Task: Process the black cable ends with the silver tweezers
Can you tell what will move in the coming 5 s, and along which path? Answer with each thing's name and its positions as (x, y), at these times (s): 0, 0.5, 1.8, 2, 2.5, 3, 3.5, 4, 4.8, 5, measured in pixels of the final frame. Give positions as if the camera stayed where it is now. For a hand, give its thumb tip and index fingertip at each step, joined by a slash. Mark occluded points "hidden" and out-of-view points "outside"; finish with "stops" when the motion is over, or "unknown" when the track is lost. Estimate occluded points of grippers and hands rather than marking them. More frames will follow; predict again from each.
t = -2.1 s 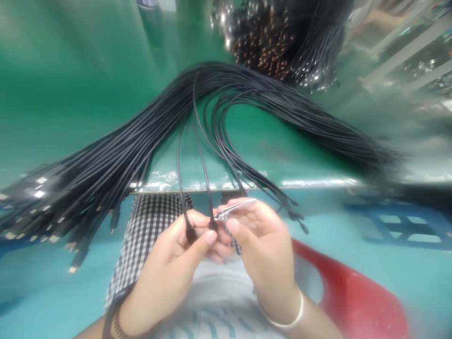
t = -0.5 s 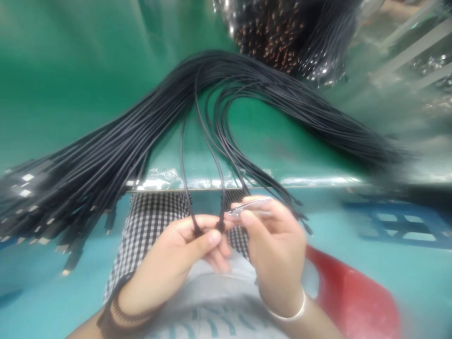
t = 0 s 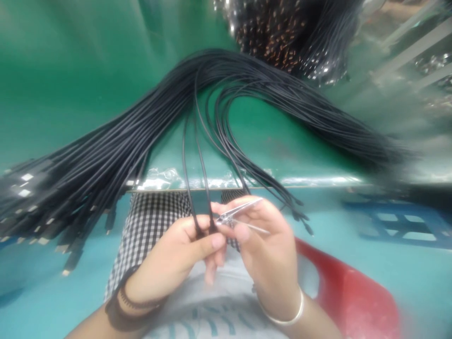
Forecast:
silver tweezers: (237, 212) (237, 211) (282, 194) (239, 221) (220, 212) (223, 211) (216, 219) (217, 215) (221, 211) (216, 221)
black cable: (203, 168) (196, 168) (225, 159) (211, 163) stops
black cable: (185, 169) (176, 170) (190, 171) (186, 173) (193, 172) (196, 170) (195, 171) (195, 172) (200, 172) (201, 169)
left hand: (228, 234)/(221, 253) (228, 226)/(211, 238) (211, 233)/(226, 226) (206, 236)/(219, 246) (199, 239)/(204, 265) (202, 237)/(208, 259) (215, 246)/(208, 258) (212, 233)/(187, 255) (213, 235)/(190, 256) (223, 241)/(207, 253)
right hand: (226, 225)/(234, 210) (224, 224)/(233, 209) (264, 204)/(266, 195) (229, 230)/(235, 217) (209, 219)/(215, 207) (211, 216)/(216, 210) (206, 229)/(211, 214) (203, 225)/(215, 212) (211, 214)/(218, 209) (208, 230)/(212, 218)

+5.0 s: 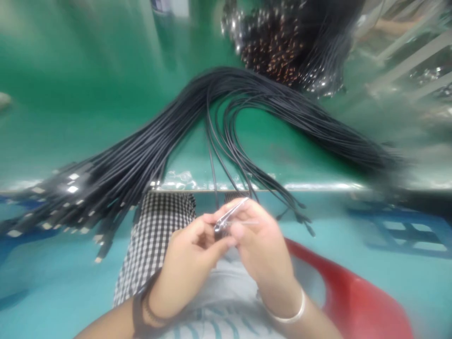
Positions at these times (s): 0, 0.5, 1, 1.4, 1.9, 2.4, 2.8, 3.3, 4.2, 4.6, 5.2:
silver tweezers: (230, 216) (266, 200) (159, 127) (157, 131) (162, 137) (185, 196) (206, 213) (208, 217) (237, 220) (237, 226) (240, 228)
small bunch of black cables: hidden hidden hidden hidden (157, 162) (180, 186) (186, 190) (190, 189) (182, 191) (183, 187) (186, 188)
black cable: hidden hidden hidden hidden hidden hidden hidden (210, 179) (210, 186) (216, 185) (219, 186)
left hand: (234, 238)/(219, 248) (153, 171)/(133, 139) (106, 118)/(119, 103) (79, 108)/(96, 100) (154, 188)/(157, 179) (189, 224)/(196, 214) (199, 242)/(206, 245) (206, 238)/(210, 243) (218, 246)/(214, 241) (223, 248)/(218, 246) (222, 252)/(216, 256)
right hand: (223, 223)/(226, 214) (257, 198)/(256, 191) (146, 115)/(153, 125) (152, 122)/(160, 129) (158, 125)/(165, 134) (179, 198)/(179, 195) (200, 216)/(199, 208) (198, 229)/(197, 218) (226, 228)/(232, 215) (225, 235)/(233, 224) (228, 236)/(236, 226)

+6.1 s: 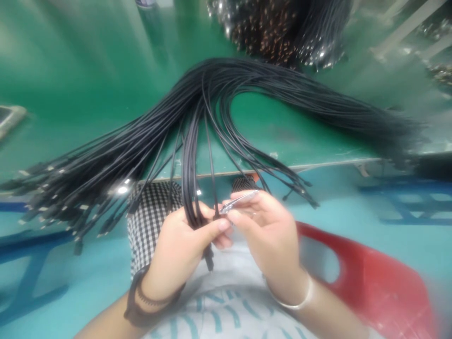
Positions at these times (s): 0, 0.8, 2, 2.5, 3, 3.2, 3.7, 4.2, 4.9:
silver tweezers: (238, 202) (289, 175) (232, 206) (235, 201) (236, 199) (236, 199) (235, 201) (233, 203) (220, 204)
small bunch of black cables: (189, 172) (194, 173) (194, 175) (194, 175) (196, 175) stops
black cable: (212, 168) (239, 158) hidden hidden hidden hidden hidden hidden hidden
left hand: (229, 219)/(219, 224) (218, 216)/(217, 212) (228, 221)/(218, 224) (228, 223)/(215, 225) (225, 218)/(225, 218) (224, 219)/(226, 221) (223, 219)/(225, 221) (218, 213)/(221, 220) (217, 234)/(224, 225)
right hand: (225, 212)/(235, 200) (275, 182)/(278, 179) (221, 210)/(229, 208) (226, 205)/(232, 198) (229, 201)/(233, 196) (227, 203)/(231, 197) (226, 202)/(230, 198) (226, 212)/(229, 203) (210, 214)/(213, 203)

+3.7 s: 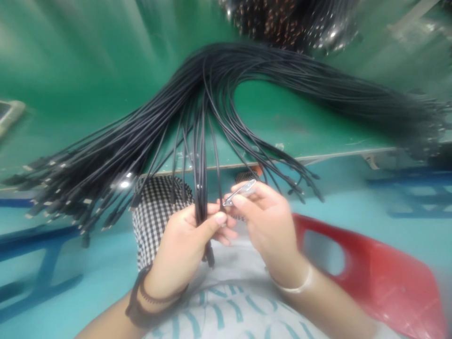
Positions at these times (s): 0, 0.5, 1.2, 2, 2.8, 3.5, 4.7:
silver tweezers: (239, 193) (238, 195) (224, 196) (259, 208) (263, 219) (267, 215) (271, 197)
small bunch of black cables: (200, 166) (199, 166) (200, 168) (196, 174) (196, 175) (197, 176) hidden
black cable: hidden hidden hidden (212, 169) (218, 170) (227, 171) (249, 163)
left hand: (227, 213)/(229, 214) (222, 206)/(225, 213) (221, 227)/(228, 218) (250, 238)/(242, 242) (247, 233)/(242, 245) (251, 236)/(242, 239) unknown
right hand: (230, 195)/(234, 191) (231, 204)/(234, 196) (214, 207)/(217, 196) (250, 215)/(255, 206) (250, 224)/(257, 220) (258, 222)/(262, 212) (264, 209)/(267, 194)

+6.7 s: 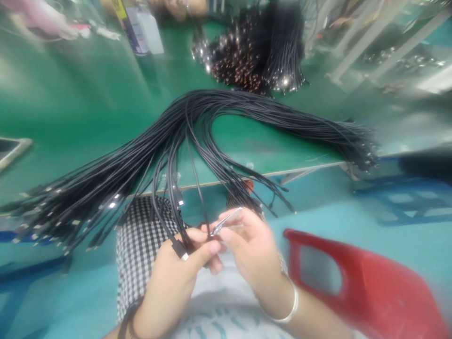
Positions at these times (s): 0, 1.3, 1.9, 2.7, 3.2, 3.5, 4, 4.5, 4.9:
silver tweezers: (226, 221) (229, 213) (225, 218) (241, 205) (218, 215) (232, 226) (216, 229) (225, 224) (228, 233)
small bunch of black cables: (167, 191) (170, 185) (172, 192) (181, 198) (174, 198) (161, 199) (161, 199) (165, 196) (160, 197)
black cable: (198, 184) (195, 185) (198, 188) (215, 181) hidden hidden hidden hidden hidden
black cable: hidden hidden hidden hidden (187, 196) (190, 196) (190, 193) (194, 194) (202, 196)
left hand: (219, 239)/(215, 254) (207, 235)/(207, 254) (209, 234)/(212, 251) (221, 243)/(226, 235) (226, 248)/(222, 248) (212, 242)/(204, 248) (206, 241)/(203, 251) (210, 244)/(211, 248) (218, 249)/(210, 259)
right hand: (217, 229)/(223, 224) (218, 223)/(223, 212) (215, 228)/(222, 222) (235, 208)/(238, 207) (208, 225)/(212, 213) (220, 234)/(225, 220) (203, 243)/(210, 226) (214, 230)/(220, 224) (214, 245)/(225, 231)

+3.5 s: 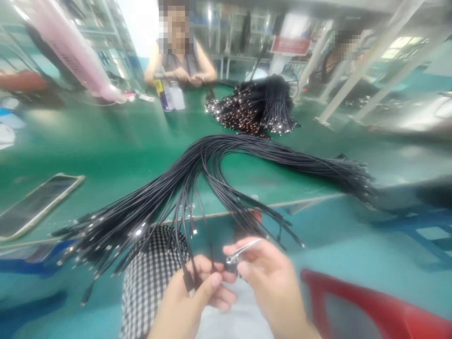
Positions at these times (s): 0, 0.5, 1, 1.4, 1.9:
silver tweezers: (242, 251) (229, 255) (236, 250) (239, 258) (246, 254)
black cable: (206, 224) (205, 221) (208, 222) (216, 224) (210, 227)
left hand: (225, 267)/(217, 276) (220, 268)/(216, 279) (223, 270)/(223, 276) (230, 276)/(223, 286) (224, 282)/(242, 289)
right hand: (232, 258)/(236, 246) (218, 267)/(224, 252) (227, 256)/(231, 251) (228, 269)/(236, 256) (239, 263)/(244, 254)

